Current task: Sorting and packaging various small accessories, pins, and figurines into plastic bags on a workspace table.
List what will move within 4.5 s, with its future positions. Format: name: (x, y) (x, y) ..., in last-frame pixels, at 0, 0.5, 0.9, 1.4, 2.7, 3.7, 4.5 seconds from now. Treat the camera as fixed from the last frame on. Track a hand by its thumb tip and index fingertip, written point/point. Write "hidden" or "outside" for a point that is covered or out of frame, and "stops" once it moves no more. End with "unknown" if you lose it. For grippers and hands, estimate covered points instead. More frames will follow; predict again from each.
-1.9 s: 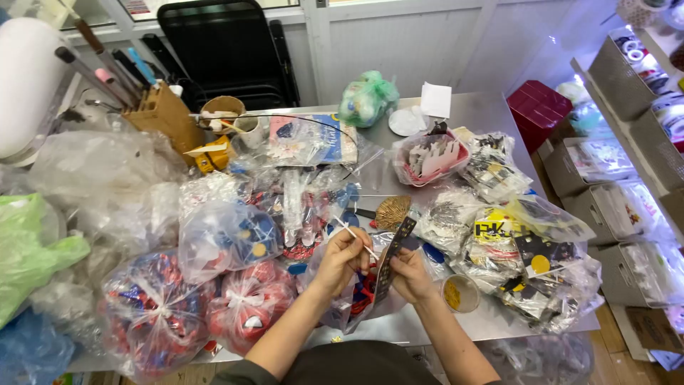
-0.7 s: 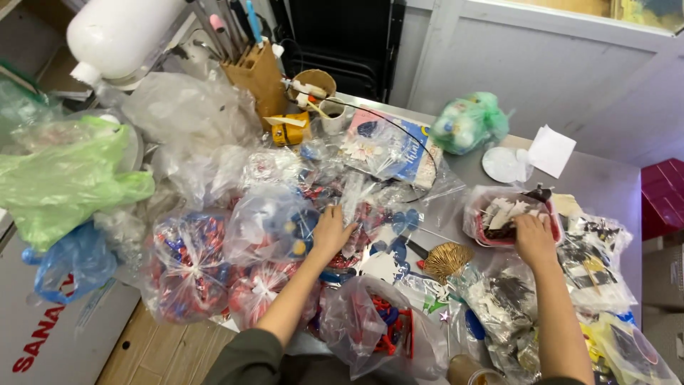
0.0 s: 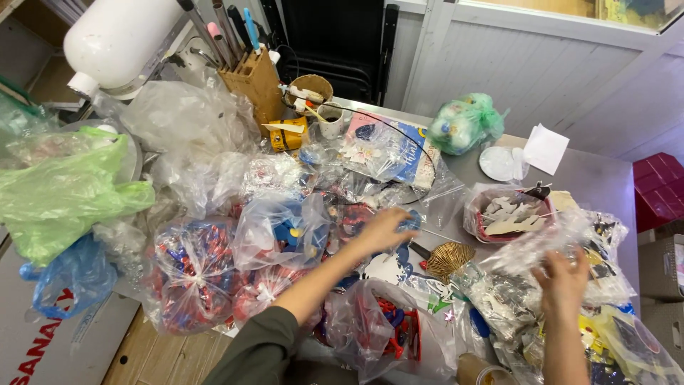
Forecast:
translucent bag of blue cutouts with gold dots: (280, 230) (280, 230) (280, 230) (280, 230) (280, 230) (302, 227) (296, 230)
bunch of empty clear plastic wrappers: hidden (399, 212) (392, 207) (401, 209) (431, 223) (373, 118) (207, 168)
left hand: (415, 236)/(411, 219) (383, 246)/(379, 232) (373, 206)/(358, 176) (369, 209)/(379, 192) (430, 221)/(416, 196) (287, 244)/(282, 247) (253, 258)/(251, 258)
right hand: (549, 254)/(577, 246) (461, 277)/(468, 258) (396, 242)/(409, 203) (420, 221)/(424, 209) (447, 246)/(455, 220) (377, 132)/(398, 128) (236, 156)/(232, 122)

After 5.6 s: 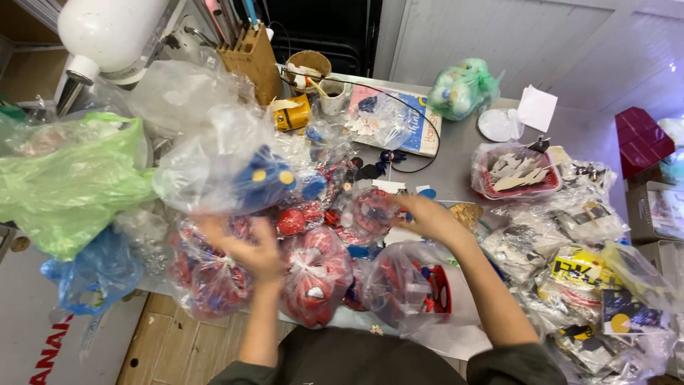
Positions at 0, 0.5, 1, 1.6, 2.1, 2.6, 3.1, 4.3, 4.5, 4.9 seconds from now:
clear plastic bag of red Spider-Man toppers: (415, 287) (428, 295) (434, 291) (445, 294) (447, 302) (436, 294) (424, 291) stops
translucent bag of blue cutouts with gold dots: (224, 171) (239, 168) stops
small clear packet of red toppers: (371, 211) (374, 206) (400, 184) (436, 301) (433, 295) hidden hidden hidden hidden hidden
left hand: (259, 218)/(207, 211) (390, 191)/(376, 186) (403, 188)/(385, 167) (435, 309)/(420, 285) (436, 302)/(418, 277) (425, 297)/(405, 247) (417, 214)/(413, 205) (344, 201)/(343, 197) (328, 213)/(328, 208) (372, 191)/(366, 185)
right hand: (391, 226)/(387, 199) (463, 300)/(480, 261) (471, 294)/(487, 249) (501, 296)/(514, 262) (490, 306)/(497, 276) (478, 250)/(480, 234) (438, 226)/(442, 216) (382, 218)/(384, 209) (373, 219)/(379, 210) (413, 202)/(408, 211)

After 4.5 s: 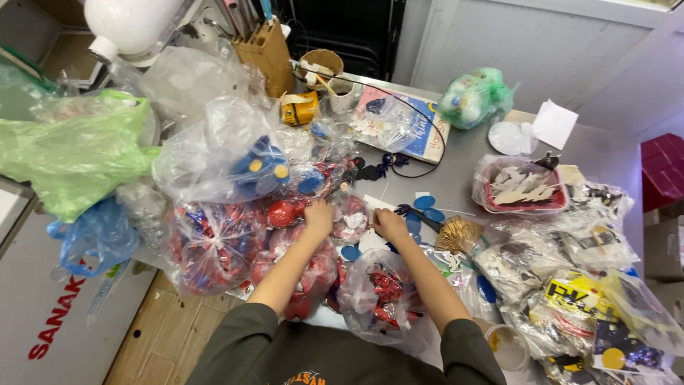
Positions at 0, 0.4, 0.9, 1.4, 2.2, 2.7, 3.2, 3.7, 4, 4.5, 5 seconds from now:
clear plastic bag of red Spider-Man toppers: (385, 299) (385, 299) (385, 299) (385, 299) (409, 320) (395, 335) (415, 311) (437, 313) (439, 311) (441, 313) (419, 288)
round Spider-Man face topper in clear wrap: hidden (353, 231) (353, 231) (361, 222) (445, 272) (398, 332) hidden hidden hidden hidden hidden
small clear packet of dark red decorations: hidden hidden (342, 305) (342, 305) (342, 305) (342, 305) (342, 305) (360, 294) (370, 266) (439, 321) hidden
small Spider-Man figurine with blue base: hidden (413, 225) (405, 221) (445, 202) stops
left hand: (327, 215)/(327, 211) (366, 197)/(361, 191) (385, 213)/(381, 213) (367, 233)/(356, 195) (395, 312)/(381, 270) (395, 285)/(390, 274) (355, 281)/(356, 249) (365, 292)/(360, 276) (363, 250)/(367, 216) (426, 299)/(433, 277) (401, 271)/(389, 255)
right hand: (371, 226)/(377, 218) (413, 213)/(408, 222) (415, 214)/(401, 219) (432, 224)/(424, 231) (461, 273)/(464, 254) (396, 313)/(396, 301) (444, 328)/(445, 277) (468, 322)/(513, 308) (472, 321)/(492, 304) (491, 328)/(507, 315) (479, 313)/(500, 302)

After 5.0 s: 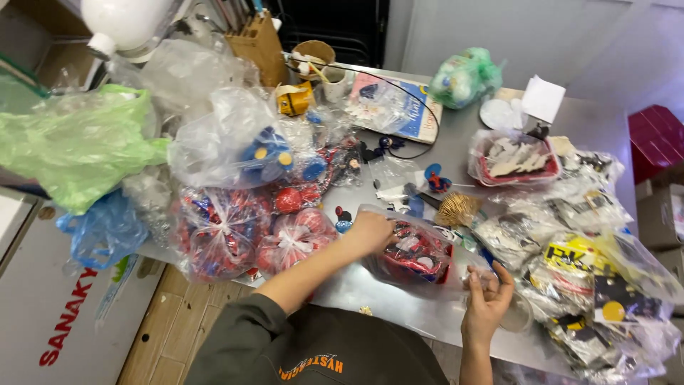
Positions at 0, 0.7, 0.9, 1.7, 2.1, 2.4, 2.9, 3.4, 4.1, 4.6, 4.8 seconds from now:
clear plastic bag of red Spider-Man toppers: (415, 252) (400, 244) (394, 243) (407, 242) (432, 273) (436, 261) (439, 303) (436, 323) (426, 268) (446, 294) (445, 290)
clear packet of red and blue figurines: (329, 163) (329, 163) (313, 153) (419, 244) (435, 262) hidden hidden hidden hidden hidden hidden
left hand: (398, 244)/(386, 231) (323, 188)/(316, 145) (314, 171)/(308, 145) (399, 255)/(412, 249) (414, 282)/(418, 243) (374, 277)/(375, 273) (414, 354)/(424, 352) (400, 282)/(430, 268) (447, 279)/(458, 276) (415, 219)/(410, 199) (416, 231)/(413, 197)
right hand: (473, 276)/(493, 264) (454, 261)/(465, 249) (451, 260)/(462, 248) (452, 263)/(469, 244) (476, 268)/(505, 245) (505, 284)/(530, 269) (494, 323)/(505, 307) (474, 381)/(455, 364) (489, 298)/(491, 283) (514, 339)/(514, 316) (517, 327)/(508, 318)

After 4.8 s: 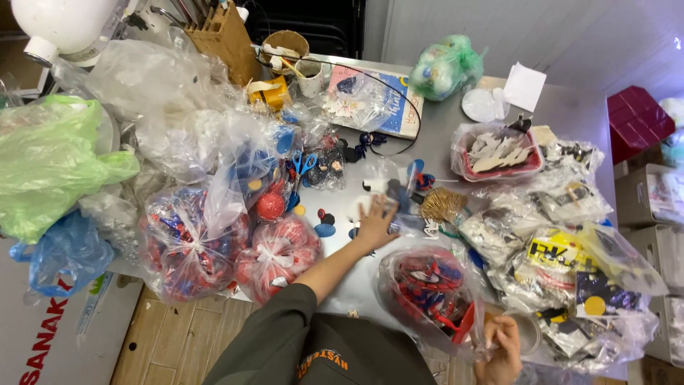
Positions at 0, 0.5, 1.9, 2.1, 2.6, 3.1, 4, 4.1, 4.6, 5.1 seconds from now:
clear plastic bag of red Spider-Man toppers: (433, 294) (430, 293) (427, 287) (425, 283) (421, 278) (430, 279) (422, 293) (409, 287) (404, 293) (383, 284)
translucent bag of blue cutouts with gold dots: (240, 173) (240, 173) (239, 173) (242, 170) (323, 160) stops
clear packet of black figurines: (327, 163) (370, 183) (405, 196) stops
left hand: (401, 237)/(397, 201) (390, 218)/(378, 187) (265, 169)/(245, 130) (229, 161)/(222, 149) (373, 219)/(362, 180) (403, 256)/(386, 248) (405, 274)/(405, 262) (392, 261)/(386, 250) (387, 269)/(383, 268) (442, 368)/(449, 355)
right hand: (505, 333)/(496, 323) (489, 317)/(479, 306) (473, 307)/(465, 297) (458, 293)/(461, 283) (440, 293)/(471, 265) (457, 301)/(483, 283) (394, 294)/(397, 278) (416, 323)/(432, 300) (444, 327)/(442, 300) (416, 328)/(418, 304)

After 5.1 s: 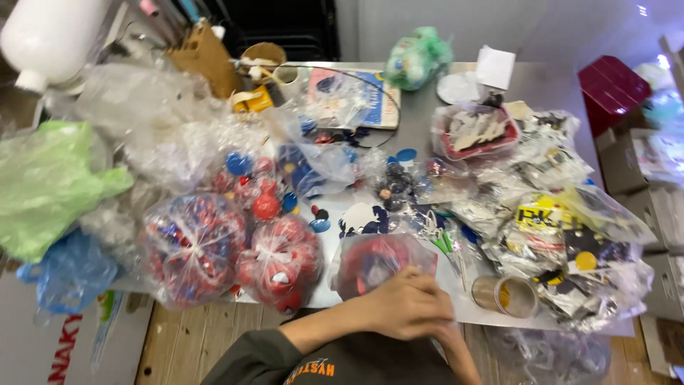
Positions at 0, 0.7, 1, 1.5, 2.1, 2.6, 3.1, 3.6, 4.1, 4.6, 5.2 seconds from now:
clear plastic bag of red Spider-Man toppers: (379, 267) (410, 277) (390, 276) (262, 337) outside (117, 370) (66, 334) outside outside outside outside
left hand: (441, 333)/(447, 321) (390, 293)/(404, 276) (348, 300)/(350, 290) outside outside outside outside outside outside outside (150, 276)/(157, 267)
right hand: (417, 308)/(417, 286) (415, 296)/(405, 281) (372, 294)/(366, 288) (224, 370)/(213, 371) outside outside outside outside outside (50, 339)/(58, 323) (146, 360)/(151, 350)

